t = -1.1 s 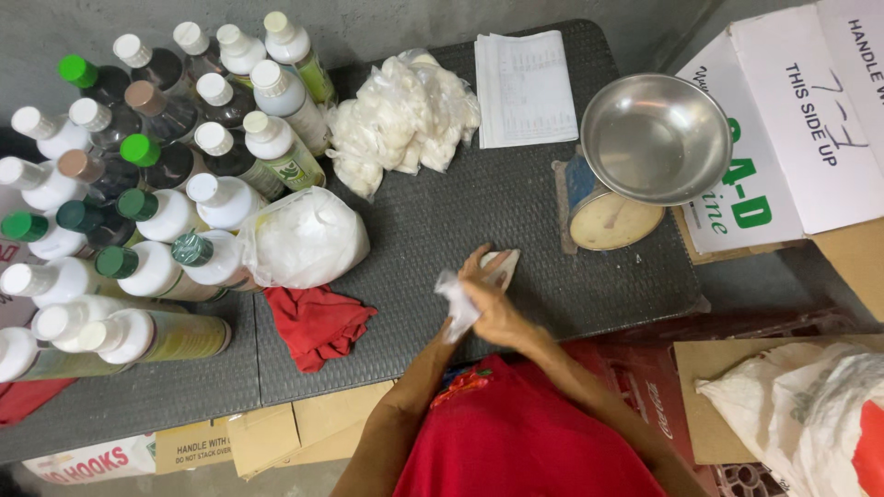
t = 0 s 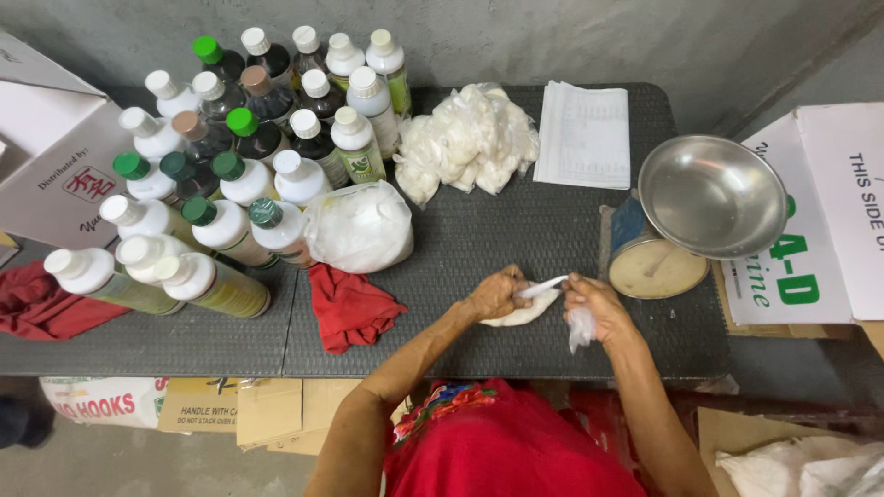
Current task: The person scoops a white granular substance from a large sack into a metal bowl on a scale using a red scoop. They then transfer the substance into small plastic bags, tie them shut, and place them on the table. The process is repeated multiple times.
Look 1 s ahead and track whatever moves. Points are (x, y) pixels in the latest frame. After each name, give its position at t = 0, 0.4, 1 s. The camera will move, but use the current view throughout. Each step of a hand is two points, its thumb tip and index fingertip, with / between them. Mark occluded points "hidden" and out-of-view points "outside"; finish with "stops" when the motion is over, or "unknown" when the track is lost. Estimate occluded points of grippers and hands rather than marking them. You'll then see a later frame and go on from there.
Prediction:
small plastic bag of white granules: (529, 306) (573, 252) (525, 295)
left hand: (526, 303)/(531, 288) (553, 260)/(557, 254) (521, 281)/(522, 281)
right hand: (572, 278)/(566, 289) (533, 324)/(526, 338) (549, 311)/(554, 317)

